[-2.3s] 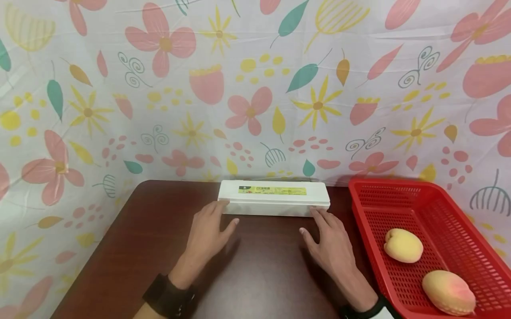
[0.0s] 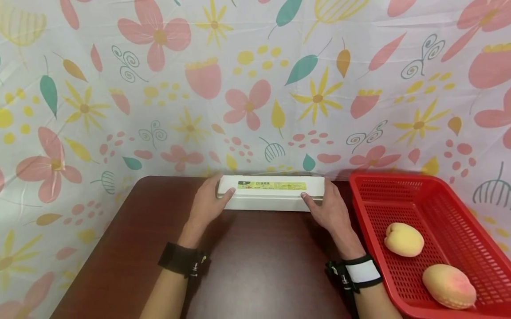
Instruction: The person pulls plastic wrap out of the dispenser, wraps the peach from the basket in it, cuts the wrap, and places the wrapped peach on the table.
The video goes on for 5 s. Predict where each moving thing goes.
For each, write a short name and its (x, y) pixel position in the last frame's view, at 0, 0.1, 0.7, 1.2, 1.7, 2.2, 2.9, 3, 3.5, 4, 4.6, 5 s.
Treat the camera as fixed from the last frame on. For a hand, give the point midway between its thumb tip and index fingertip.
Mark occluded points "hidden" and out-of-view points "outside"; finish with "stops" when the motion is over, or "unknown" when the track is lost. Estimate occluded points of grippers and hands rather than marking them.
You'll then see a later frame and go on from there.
left hand: (234, 181) (234, 181) (232, 180) (232, 180) (233, 180) (234, 181) (231, 178) (231, 178) (228, 173) stops
right hand: (322, 187) (322, 186) (322, 185) (324, 186) (324, 187) (323, 190) (326, 186) (327, 185) (333, 180) (340, 177) (338, 174) (336, 173)

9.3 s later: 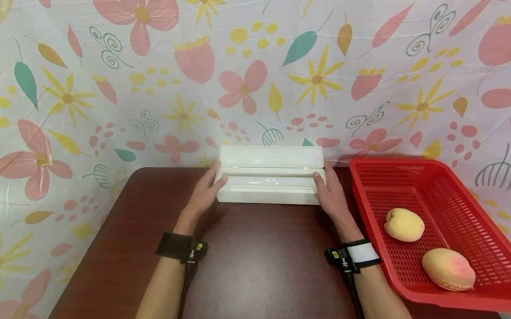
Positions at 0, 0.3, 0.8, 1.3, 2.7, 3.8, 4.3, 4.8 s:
left hand: (230, 168) (230, 168) (230, 169) (242, 177) (238, 180) stops
right hand: (327, 165) (328, 164) (329, 167) (325, 171) (324, 180) stops

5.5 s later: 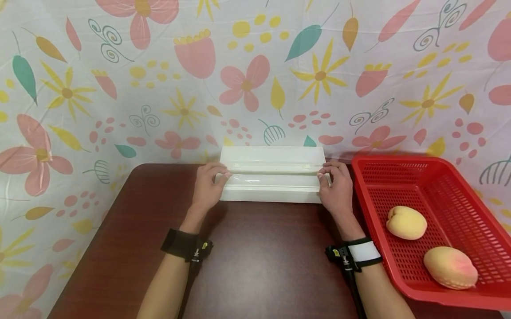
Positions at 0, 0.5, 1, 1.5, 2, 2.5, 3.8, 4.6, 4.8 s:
right hand: (329, 174) (329, 173) (329, 171) (330, 170) (330, 170) (331, 169) (333, 167) stops

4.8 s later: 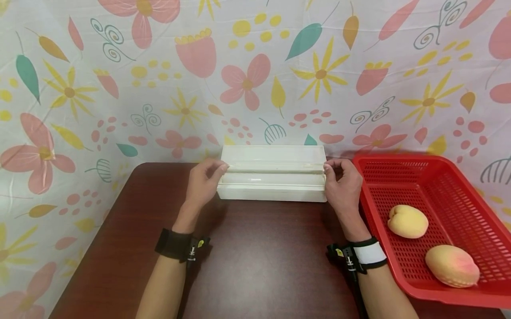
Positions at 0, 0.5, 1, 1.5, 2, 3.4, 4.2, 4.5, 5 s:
right hand: (335, 164) (336, 163) (337, 162) (338, 161) (339, 160) (342, 158) stops

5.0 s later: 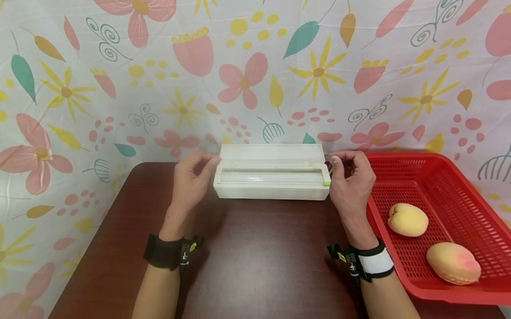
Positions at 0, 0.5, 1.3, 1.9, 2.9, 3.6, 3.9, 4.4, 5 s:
left hand: (226, 160) (224, 159) (223, 160) (221, 159) (219, 158) (216, 159) (215, 159) (212, 160) (209, 162)
right hand: (344, 155) (345, 155) (348, 155) (350, 154) (355, 153) (360, 155) (362, 154) (365, 155) (371, 157)

